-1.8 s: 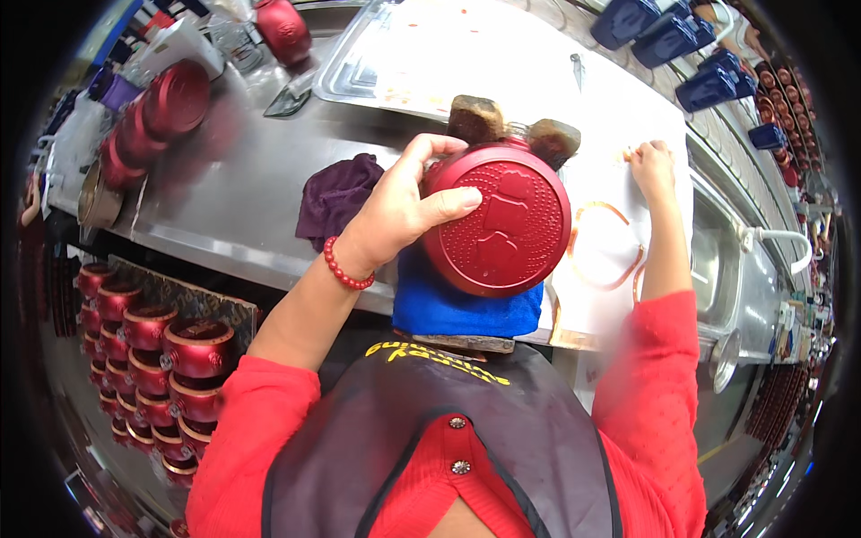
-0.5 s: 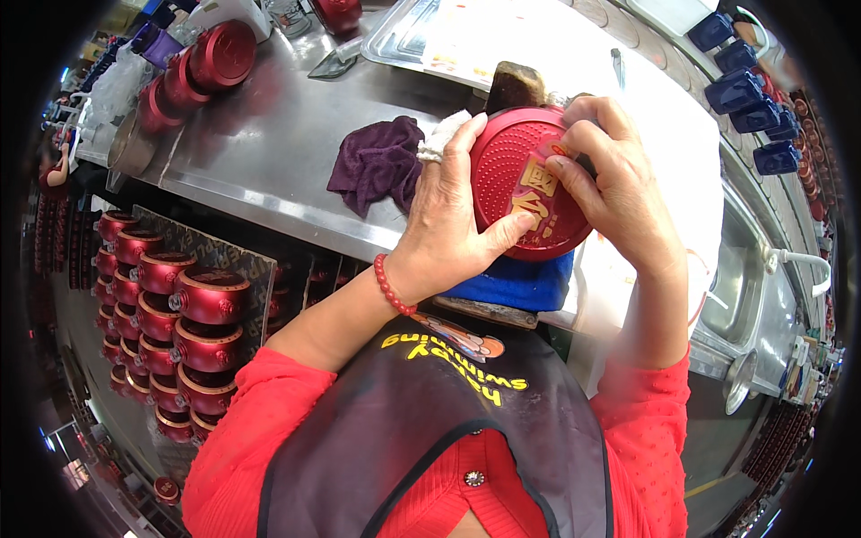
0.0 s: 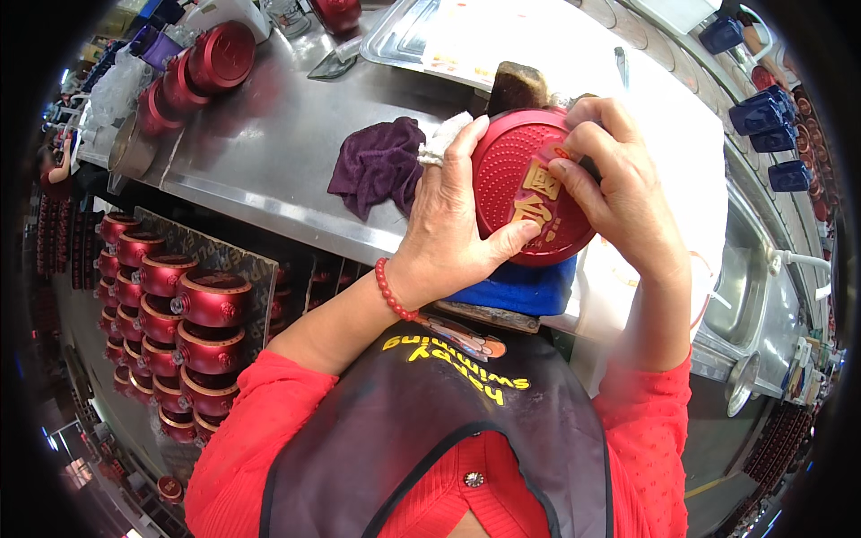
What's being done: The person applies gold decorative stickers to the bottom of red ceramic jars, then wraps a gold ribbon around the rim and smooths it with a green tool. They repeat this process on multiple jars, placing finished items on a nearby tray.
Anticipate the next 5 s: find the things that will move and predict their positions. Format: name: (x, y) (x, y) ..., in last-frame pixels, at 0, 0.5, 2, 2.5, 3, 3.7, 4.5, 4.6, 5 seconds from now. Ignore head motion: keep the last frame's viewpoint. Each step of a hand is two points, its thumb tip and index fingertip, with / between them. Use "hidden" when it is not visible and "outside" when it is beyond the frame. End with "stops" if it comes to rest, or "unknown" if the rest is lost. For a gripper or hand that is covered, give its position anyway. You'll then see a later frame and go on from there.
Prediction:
green scraper tool: (588, 168) (587, 169) hidden (620, 160) (578, 206) (514, 271) (574, 220) (579, 216) (597, 200)
left hand: (530, 230)/(479, 120) (528, 226)/(479, 119) (556, 157)/(511, 110) (523, 136)/(502, 78) (522, 284)/(551, 250) (497, 257)/(443, 159) (496, 245)/(524, 189) (493, 245)/(521, 192) (489, 250)/(461, 154)

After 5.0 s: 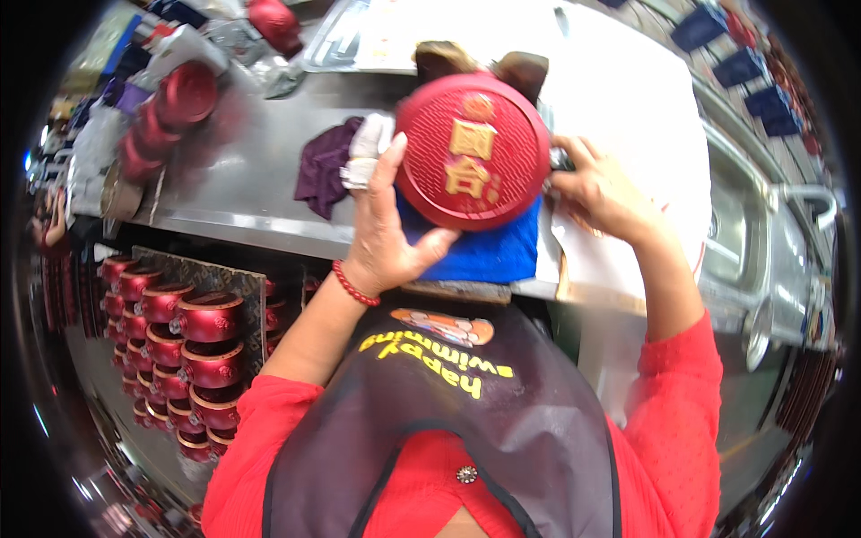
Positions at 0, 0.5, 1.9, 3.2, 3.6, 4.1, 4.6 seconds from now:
gold ring-shaped ribbon decal: (592, 215) (626, 153) (632, 175) (720, 189) (713, 183) (797, 171) (742, 292)
green scraper tool: (560, 160) hidden (674, 127) (687, 189) (631, 133) (582, 158) (680, 244)
left hand: (449, 227)/(395, 137) (469, 234)/(410, 133) (642, 174)/(626, 142) (661, 60)/(650, 77) (624, 112)/(623, 119) (564, 63)/(569, 94) (616, 132)/(607, 154)
right hand: (566, 195)/(562, 192) (622, 103)/(625, 100) (684, 161)/(693, 181) (695, 187)/(687, 182) (629, 144)/(601, 98) (611, 194)/(605, 191) (720, 251)/(694, 260)

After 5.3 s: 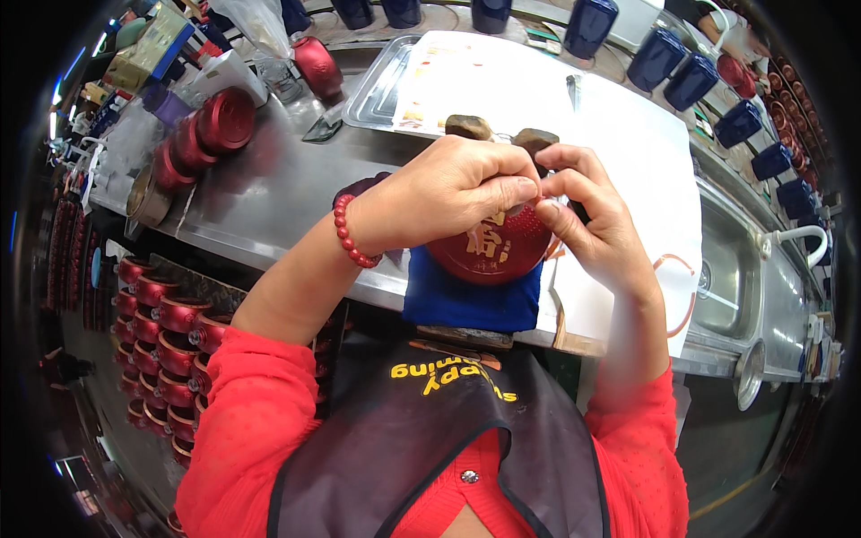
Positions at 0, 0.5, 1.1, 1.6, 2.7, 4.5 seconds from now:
gold ring-shaped ribbon decal: (535, 222) (500, 204) (499, 190) (496, 189) (491, 188) (461, 185)
green scraper tool: (576, 211) (562, 191) (575, 172) (564, 186) (557, 185) (539, 170)
left hand: (529, 189)/(529, 198) (480, 167)/(460, 166) (480, 158)/(461, 160) (479, 162)/(461, 161) (474, 163)/(456, 162) (443, 254)/(422, 247)
right hand: (537, 210)/(534, 195) (531, 176)/(544, 181) (537, 189)/(532, 158) (525, 209)/(525, 174) (520, 211)/(517, 173) (516, 199)/(499, 160)

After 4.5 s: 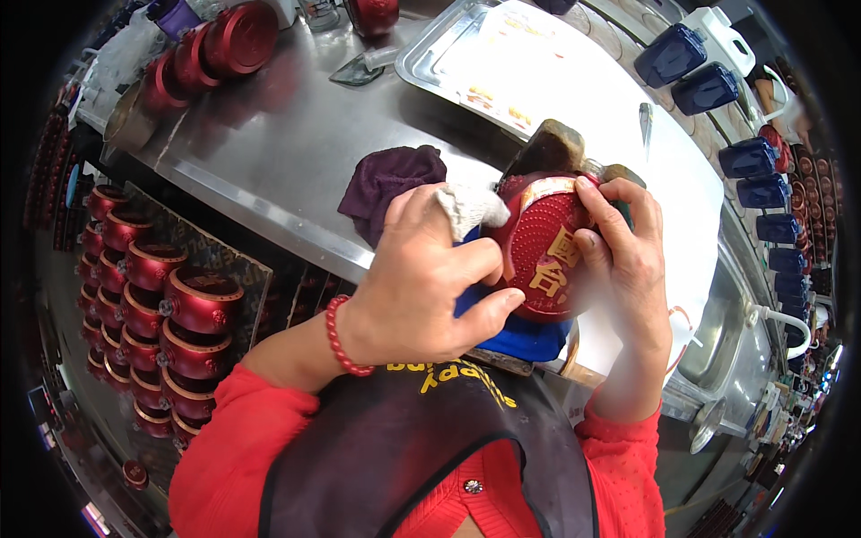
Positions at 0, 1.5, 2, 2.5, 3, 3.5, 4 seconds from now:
gold ring-shaped ribbon decal: (541, 204) (560, 189) (531, 206) (538, 207) (533, 212) (532, 212) (538, 208)
left hand: (508, 285)/(485, 271) (535, 230)/(522, 209) (520, 167)/(519, 161) (525, 194)/(525, 171) (509, 239)/(511, 171) (503, 211)/(516, 169) (526, 186)/(531, 172)
right hand: (583, 231)/(583, 188) (587, 217)/(587, 170) (588, 229)/(586, 187) (581, 236)/(583, 186) stops

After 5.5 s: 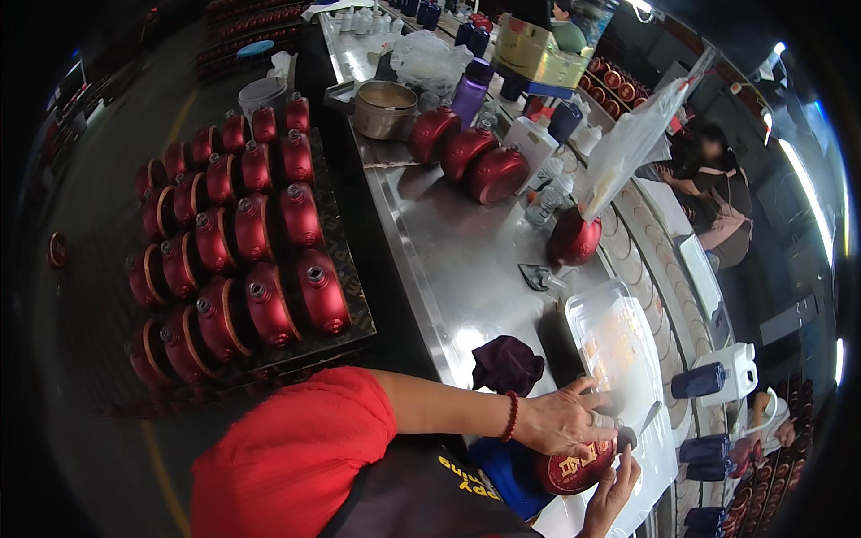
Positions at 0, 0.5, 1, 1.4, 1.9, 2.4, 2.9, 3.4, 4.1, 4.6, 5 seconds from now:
gold ring-shaped ribbon decal: (603, 438) (607, 449) (611, 458) (604, 463) (595, 467) (585, 479) (591, 473) (583, 481) (578, 448) (570, 447) (570, 447)
green scraper tool: hidden hidden hidden (596, 495) (594, 495) (592, 495) (590, 495) (574, 508) stops
left hand: (585, 460)/(613, 435) (611, 468)/(608, 448) (595, 455)/(607, 445) (599, 459)/(618, 440) (587, 467)/(613, 444) (582, 476)/(609, 460) (586, 464)/(612, 446) (579, 491)/(612, 475) (536, 505)/(563, 500) (541, 481)/(546, 484) (536, 481)/(543, 486)
right hand: (612, 465)/(627, 445) (610, 474)/(606, 463) (607, 480)/(604, 474) (592, 481)/(585, 484) (575, 484)/(565, 491) (554, 498)/(556, 498) (568, 496)/(593, 472) (549, 499)/(563, 494) (569, 502)/(599, 478) (556, 502)/(585, 476) (550, 504)/(582, 478)

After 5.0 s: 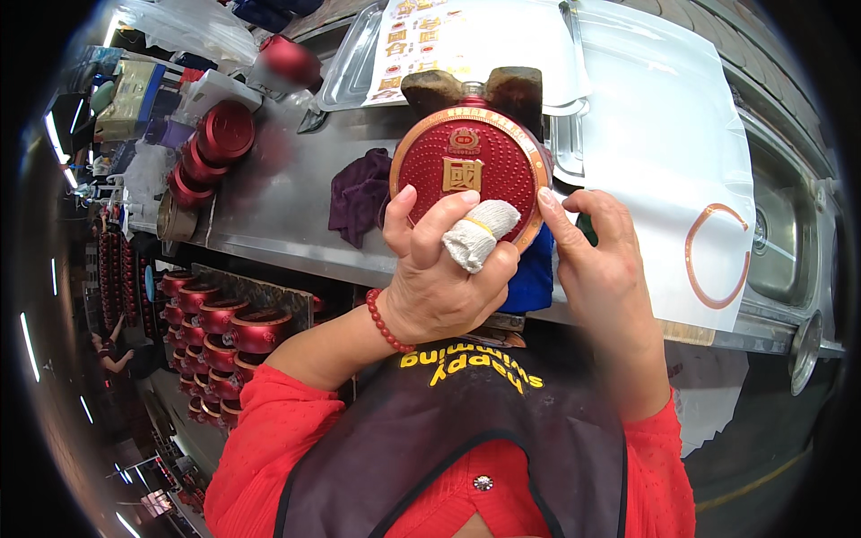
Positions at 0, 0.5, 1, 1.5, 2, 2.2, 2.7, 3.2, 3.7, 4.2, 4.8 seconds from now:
gold ring-shaped ribbon decal: (471, 184) (473, 187) (479, 182) (485, 181) (482, 180) (483, 180) (481, 181) (483, 180) (482, 181) (494, 179) (494, 178)
green scraper tool: (587, 226) (570, 262) (554, 272) (560, 265) (567, 258) (558, 248) (563, 243) (567, 233) (565, 239) hidden hidden
left hand: (494, 258)/(496, 259) (453, 265)/(460, 265) (413, 251)/(423, 245) (436, 232)/(423, 233) (435, 232)/(425, 235) (433, 232)/(425, 234) (431, 232)/(424, 234) (428, 232)/(422, 235) (431, 233)/(425, 235) (466, 240)/(422, 214) (462, 234)/(423, 209)
right hand: (569, 252)/(538, 193) (561, 278)/(523, 229) (552, 290)/(504, 246) (548, 281)/(519, 244) (526, 265)/(570, 189) (506, 252)/(570, 165) (511, 246)/(566, 162) (524, 233)/(567, 159) (508, 250)/(569, 157) (510, 250)/(587, 159) (506, 252)/(585, 157)

